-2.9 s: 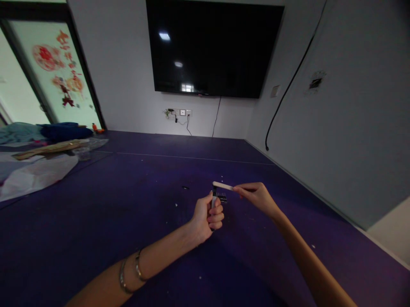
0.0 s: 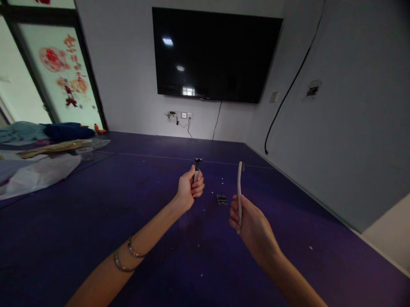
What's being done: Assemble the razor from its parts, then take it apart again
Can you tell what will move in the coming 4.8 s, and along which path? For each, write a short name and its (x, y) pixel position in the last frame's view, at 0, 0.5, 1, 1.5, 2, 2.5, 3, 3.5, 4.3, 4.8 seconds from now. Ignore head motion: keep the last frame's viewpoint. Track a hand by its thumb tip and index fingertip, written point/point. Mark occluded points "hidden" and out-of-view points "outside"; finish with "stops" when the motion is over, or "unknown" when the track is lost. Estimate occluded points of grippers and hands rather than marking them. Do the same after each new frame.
grey and black razor handle: (196, 176) (198, 176) (200, 179) (202, 182) (206, 189) (206, 189) (207, 189) (213, 192) (215, 195) (215, 195)
white toothbrush: (240, 195) (223, 213) (215, 215) stops
razor blade cartridge: hidden hidden hidden hidden hidden hidden (225, 192) (223, 181) (217, 180) (217, 180)
left hand: (196, 164)/(198, 180) (198, 164)/(200, 180) (200, 166)/(203, 183) (202, 169)/(204, 185) (209, 177)/(208, 192) (209, 178)/(207, 192) (208, 179)/(208, 194) (215, 190)/(219, 193) (219, 195)/(220, 193) (219, 194)/(219, 194)
right hand: (239, 195)/(234, 200) (223, 208)/(227, 217) (217, 211)/(220, 215) (214, 207)/(219, 213) (225, 197)/(222, 197) (225, 198)/(222, 199) (232, 192)/(224, 190) (226, 184)/(224, 181) (225, 181)/(220, 177) (224, 181)/(220, 178)

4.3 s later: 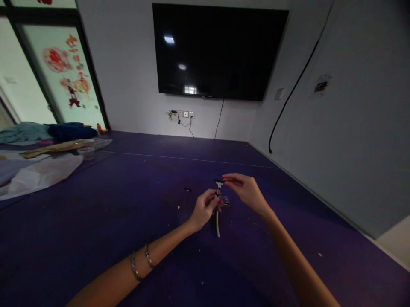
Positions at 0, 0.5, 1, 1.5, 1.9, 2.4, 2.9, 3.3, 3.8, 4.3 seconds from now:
grey and black razor handle: (217, 198) (217, 198) (216, 198) (216, 197) (208, 187) (209, 187) (210, 209) stops
razor blade cartridge: (219, 182) (219, 181) (219, 180) (219, 179) (203, 170) (207, 173) (211, 196) stops
left hand: (221, 197)/(222, 196) (220, 197)/(221, 196) (220, 196)/(221, 195) (221, 194)/(221, 194) (212, 183)/(209, 180) (214, 185)/(211, 184) (189, 166)/(190, 171) (189, 169)/(190, 173) (183, 187)/(187, 184) (185, 190)/(189, 187)
right hand: (227, 182)/(222, 178) (227, 182)/(222, 179) (227, 182)/(226, 176) (226, 182)/(225, 176) (215, 192)/(218, 194) (209, 196)/(211, 201) (209, 208)/(215, 216) (209, 211)/(213, 218) (220, 195)/(223, 204) (228, 189)/(229, 197)

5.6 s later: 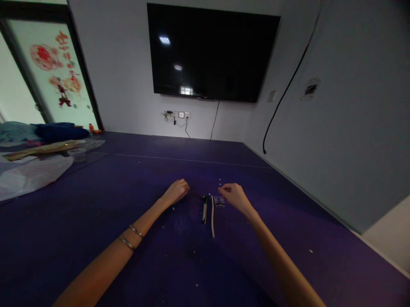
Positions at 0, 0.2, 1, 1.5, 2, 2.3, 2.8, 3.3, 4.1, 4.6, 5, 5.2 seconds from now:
grey and black razor handle: (204, 211) (204, 211) (204, 211) (204, 211) (204, 211) (204, 211) (204, 211) (204, 211) (204, 211) (206, 207) (207, 195) (208, 192)
razor blade cartridge: (204, 197) (204, 197) (204, 197) (204, 197) (204, 197) (204, 197) (204, 197) (204, 197) (204, 197) (205, 197) (207, 182) (208, 179)
razor blade cartridge: (188, 189) (199, 187) (218, 187) (223, 197) (222, 199) (221, 199) (221, 200) (222, 201) hidden hidden hidden hidden
left hand: (190, 189)/(188, 191) (199, 189)/(200, 188) (211, 196)/(213, 187) (220, 207)/(219, 196) (219, 206)/(218, 199) (220, 208)/(219, 201) (220, 208)/(219, 202) (220, 208)/(219, 203) (208, 209)/(202, 210) (207, 213)/(203, 215) (207, 200)/(203, 203) (208, 198)/(202, 199)
right hand: (219, 189)/(219, 194) (216, 189)/(214, 189) (223, 190)/(222, 189) (227, 199)/(225, 197) (224, 200)/(222, 199) (225, 201)/(222, 200) (225, 202)/(221, 202) (226, 201)/(222, 200) (233, 196)/(230, 196) (233, 196)/(231, 195) (227, 188)/(227, 188) (216, 189)/(216, 188)

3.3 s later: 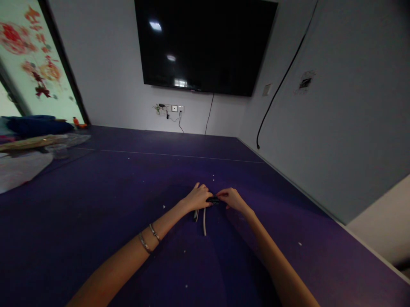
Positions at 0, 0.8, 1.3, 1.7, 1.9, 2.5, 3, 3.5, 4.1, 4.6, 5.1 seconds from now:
grey and black razor handle: (196, 213) (196, 213) (197, 205) (198, 193) (199, 189) (218, 191) (255, 210) stops
white toothbrush: (204, 215) (204, 215) (204, 215) (204, 215) (204, 215) (204, 215) (205, 214) (205, 214) (222, 218) (260, 212) (270, 217)
razor blade cartridge: (197, 194) (197, 194) (197, 194) (199, 179) (200, 175) (217, 174) (247, 197) stops
left hand: (212, 204)/(212, 199) (200, 206)/(194, 208) (200, 210)/(196, 212) (200, 197)/(195, 200) (201, 195)/(195, 196) (205, 198)/(200, 200) (209, 212)/(201, 214) (205, 213)/(202, 214) (218, 216)/(216, 213) (219, 207)/(216, 201) (213, 204)/(213, 191)
right hand: (219, 197)/(215, 196) (226, 192)/(223, 192) (226, 192)/(224, 191) (220, 185)/(220, 184) (209, 185)/(209, 184) (217, 187)/(218, 187) (254, 206)/(254, 210) (253, 206)/(254, 208) (219, 201)/(218, 199) (252, 196)/(250, 198) (262, 206)/(261, 207)

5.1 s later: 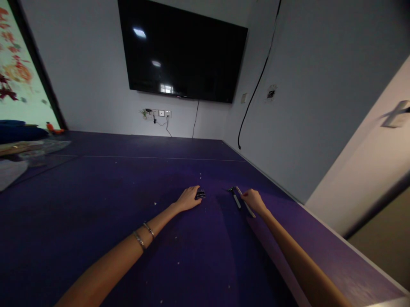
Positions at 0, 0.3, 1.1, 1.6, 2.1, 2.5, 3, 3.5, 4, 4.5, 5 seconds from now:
razor cartridge tray: (200, 194) (201, 195) (219, 205) (247, 196) (250, 198) stops
left hand: (201, 199)/(200, 187) (199, 198)/(201, 187) (217, 213)/(221, 197) (199, 194)/(198, 189) (194, 197)/(193, 194) (195, 197)/(193, 193) (195, 198)/(193, 193) (187, 195)/(187, 191) (155, 194)/(155, 190) stops
right hand: (243, 197)/(242, 198) (241, 196)/(242, 199) (224, 215)/(218, 199) (251, 203)/(244, 192) (255, 204)/(247, 193) (254, 205)/(247, 193) (255, 204)/(248, 192) (232, 186)/(230, 179) (204, 198)/(205, 191) stops

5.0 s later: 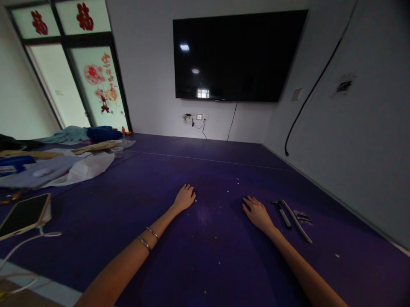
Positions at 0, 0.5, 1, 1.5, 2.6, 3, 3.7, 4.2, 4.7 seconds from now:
grey and black razor handle: (284, 217) (284, 217) (284, 217) (284, 217) (274, 204) (244, 198) (225, 200) (210, 195) (210, 196)
razor blade cartridge: (277, 203) (277, 203) (277, 203) (277, 203) (267, 192) (237, 186) (223, 188) (212, 185) (212, 187)
left hand: (195, 193)/(194, 189) (194, 193)/(194, 189) (194, 193)/(194, 188) (193, 193)/(193, 187) (204, 190)/(207, 189) (239, 195)/(240, 204) (226, 193)/(222, 200) (213, 192)/(210, 194) (214, 192)/(209, 197)
right hand: (244, 206)/(243, 199) (244, 206)/(243, 199) (250, 200)/(247, 195) (291, 215)/(288, 212) (278, 211)/(275, 212) (250, 206)/(246, 206) (237, 209)/(236, 203) (243, 210)/(239, 207) (257, 209)/(256, 212)

